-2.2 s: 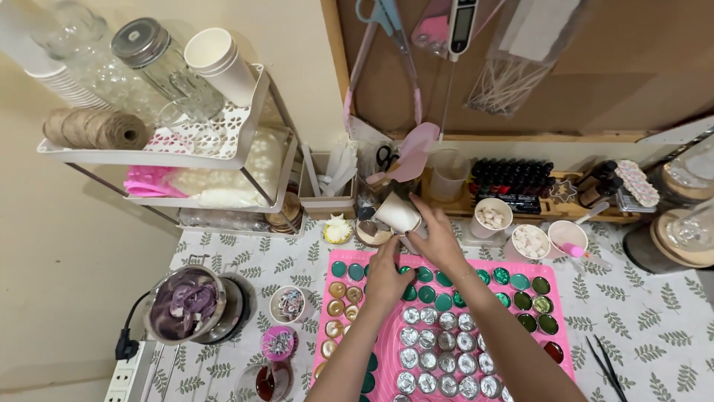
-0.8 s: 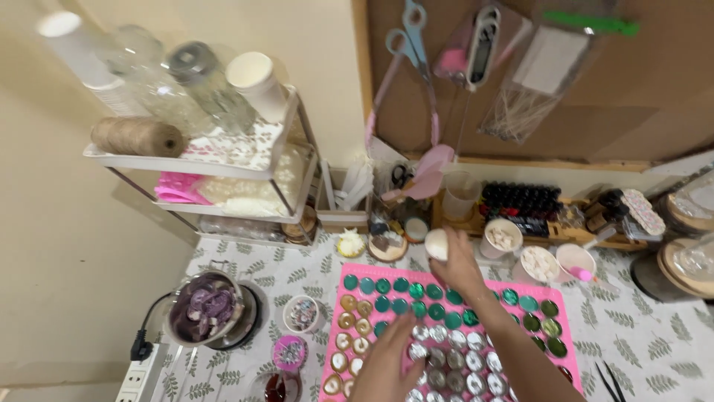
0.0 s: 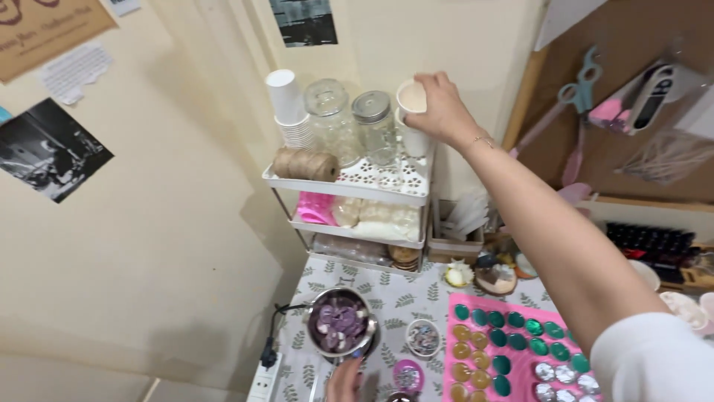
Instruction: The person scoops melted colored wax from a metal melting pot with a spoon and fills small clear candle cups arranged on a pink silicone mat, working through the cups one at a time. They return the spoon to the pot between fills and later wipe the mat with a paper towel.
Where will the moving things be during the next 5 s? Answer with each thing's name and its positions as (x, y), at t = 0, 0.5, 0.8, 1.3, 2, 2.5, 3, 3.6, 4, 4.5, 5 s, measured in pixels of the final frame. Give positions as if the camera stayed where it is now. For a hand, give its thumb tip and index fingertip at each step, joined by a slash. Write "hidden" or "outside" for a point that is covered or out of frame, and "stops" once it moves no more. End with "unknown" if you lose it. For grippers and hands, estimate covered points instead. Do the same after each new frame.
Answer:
white paper cup: (412, 99) (417, 133) hidden hidden hidden hidden hidden hidden hidden hidden hidden
clear plastic cup of red wax: (402, 398) (402, 398) (402, 398) (402, 398) (402, 398) outside outside outside outside outside outside
left hand: (354, 381)/(357, 358) outside/(277, 391) outside/(289, 387) outside/(304, 398) outside outside outside outside outside outside outside
right hand: (408, 114)/(418, 69) (429, 159)/(447, 114) (439, 315)/(438, 290) outside/(465, 390) outside/(417, 393) outside outside outside outside outside outside

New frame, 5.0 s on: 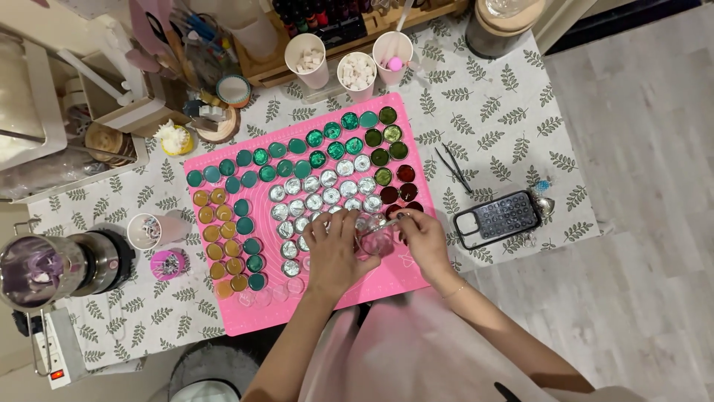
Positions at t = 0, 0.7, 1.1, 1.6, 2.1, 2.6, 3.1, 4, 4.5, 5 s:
clear plastic cup of red wax: (374, 236) (354, 237) (353, 237) (363, 236) (364, 234) (357, 234) (370, 234) (360, 231) (371, 234) (371, 234)
small metal spoon: (385, 224) (398, 216) (398, 217) (371, 223) (390, 223) (396, 222) (380, 222) (404, 216) (385, 222) (385, 225)
left hand: (375, 255)/(354, 211) (362, 258)/(340, 217) (362, 258)/(339, 214) (369, 257)/(351, 211) (365, 253)/(349, 212) (366, 251)/(345, 212) (371, 255)/(351, 211) (368, 250)/(347, 207) (372, 254)/(353, 210) (373, 252)/(355, 209)
right hand: (401, 220)/(391, 217) (431, 214)/(423, 207) (432, 221)/(423, 214) (384, 222)/(377, 217) (424, 217)/(414, 213) (419, 225)/(413, 216) (390, 223)/(381, 216) (433, 217)/(425, 210) (406, 220)/(396, 213) (406, 219)/(396, 215)

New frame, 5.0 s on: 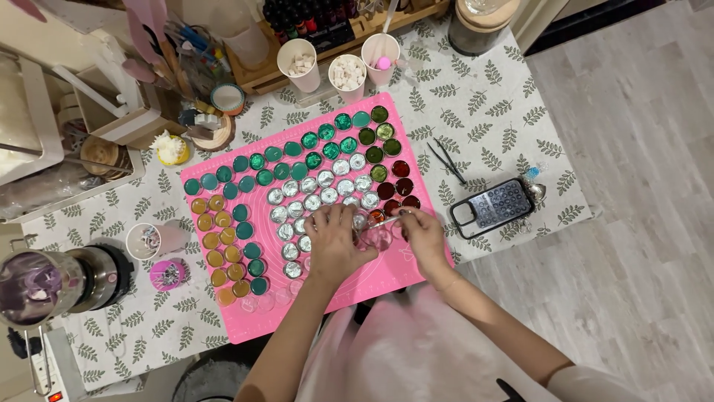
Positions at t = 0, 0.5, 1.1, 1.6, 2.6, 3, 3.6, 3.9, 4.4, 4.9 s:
clear plastic cup of red wax: (370, 231) (358, 233) (371, 232) (362, 233) (367, 231) (364, 232) (357, 233) (360, 232) (370, 232) (355, 235)
small metal spoon: (384, 222) (403, 214) (381, 219) (385, 219) (379, 218) (382, 223) (398, 212) (386, 212) (381, 222) (397, 210)
left hand: (373, 250)/(353, 208) (364, 249)/(343, 210) (372, 255)/(353, 210) (366, 253)/(348, 211) (369, 253)/(350, 209) (368, 252)/(349, 210) (365, 252)/(341, 212) (368, 252)/(343, 212) (375, 254)/(353, 210) (362, 252)/(338, 213)
right hand: (404, 216)/(394, 213) (433, 209)/(424, 205) (392, 218)/(383, 212) (418, 210)/(407, 206) (386, 217)/(377, 213) (406, 215)/(396, 212) (421, 214)/(412, 206) (423, 206)/(413, 201) (393, 217)/(382, 214) (432, 205)/(420, 199)

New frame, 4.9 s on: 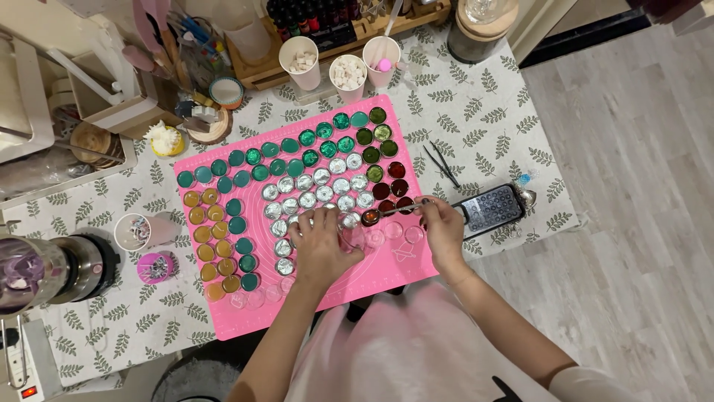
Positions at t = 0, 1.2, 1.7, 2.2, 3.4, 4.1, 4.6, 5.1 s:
clear plastic cup of red wax: (350, 233) (360, 229) (347, 222) (347, 223) (347, 218) (357, 212) (348, 217) (349, 215)
small metal spoon: (393, 210) (368, 220) (385, 194) (385, 196) (387, 194) (367, 205) (383, 196) (388, 194)
left hand: (357, 251)/(335, 211) (369, 250)/(343, 207) (356, 244)/(333, 203) (357, 243)/(333, 203) (358, 240)/(333, 202) (361, 235)/(342, 194) (352, 236)/(333, 199) (357, 235)/(332, 195)
right hand: (427, 206)/(416, 200) (378, 214)/(369, 215) (417, 189)/(406, 185) (407, 199)/(398, 192) (413, 189)/(403, 184) (377, 199)/(369, 200) (414, 185)/(403, 183) (412, 190)/(402, 185)

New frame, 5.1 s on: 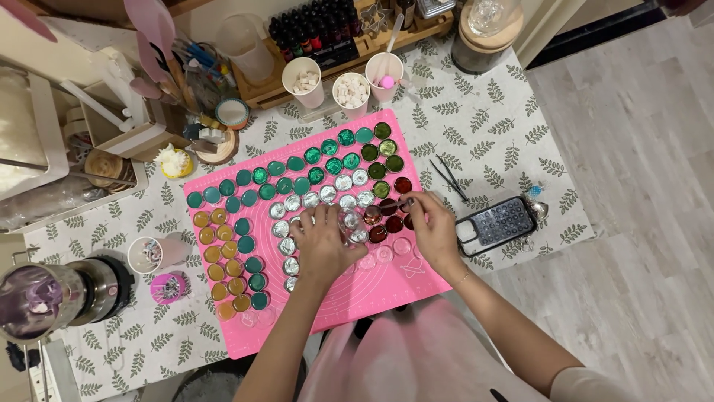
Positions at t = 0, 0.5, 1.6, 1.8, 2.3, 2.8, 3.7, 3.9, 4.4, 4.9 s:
small metal spoon: (390, 207) (373, 219) (392, 210) (379, 215) (377, 221) (395, 204) (373, 224) (374, 220) (392, 207) (368, 220)
left hand: (361, 247)/(335, 208) (367, 248)/(347, 207) (362, 250)/(339, 212) (367, 254)/(342, 212) (374, 251)/(347, 211) (361, 251)/(336, 213) (378, 252)/(345, 210) (365, 253)/(339, 212) (361, 251)/(337, 214) (373, 256)/(343, 215)
right hand: (414, 202)/(405, 198) (384, 209)/(377, 210) (417, 208)/(407, 203) (393, 210)/(383, 207) (394, 211)/(382, 210) (427, 197)/(416, 194) (387, 215)/(377, 215) (400, 208)/(389, 205) (417, 201)/(407, 195) (378, 216)/(369, 213)

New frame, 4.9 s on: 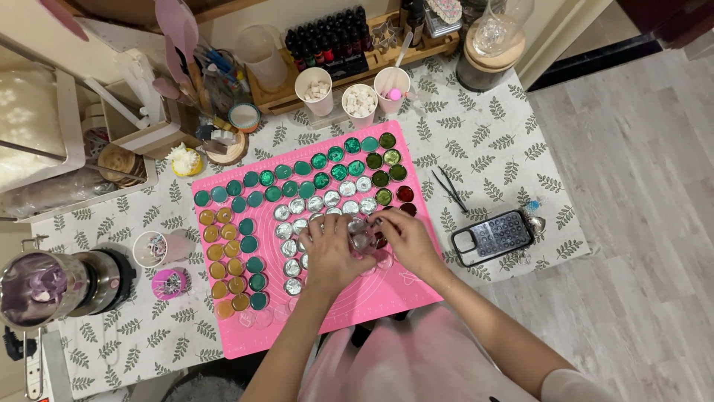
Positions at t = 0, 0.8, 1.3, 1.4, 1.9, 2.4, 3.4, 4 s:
small metal spoon: (371, 227) (400, 214) (383, 222) (378, 224) (379, 229) (395, 214) (376, 234) (396, 215)
left hand: (375, 262)/(348, 221) (363, 261)/(341, 224) (367, 258)/(343, 219) (369, 258)/(346, 218) (377, 259)/(351, 216) (357, 258)/(335, 220) (373, 260)/(348, 218) (363, 260)/(341, 223)
right hand: (381, 223)/(373, 220) (431, 208)/(422, 204) (408, 221)/(399, 215) (394, 222)/(383, 216) (397, 220)/(386, 219) (421, 209)/(413, 205) (395, 226)/(383, 224) (425, 212)/(416, 205)

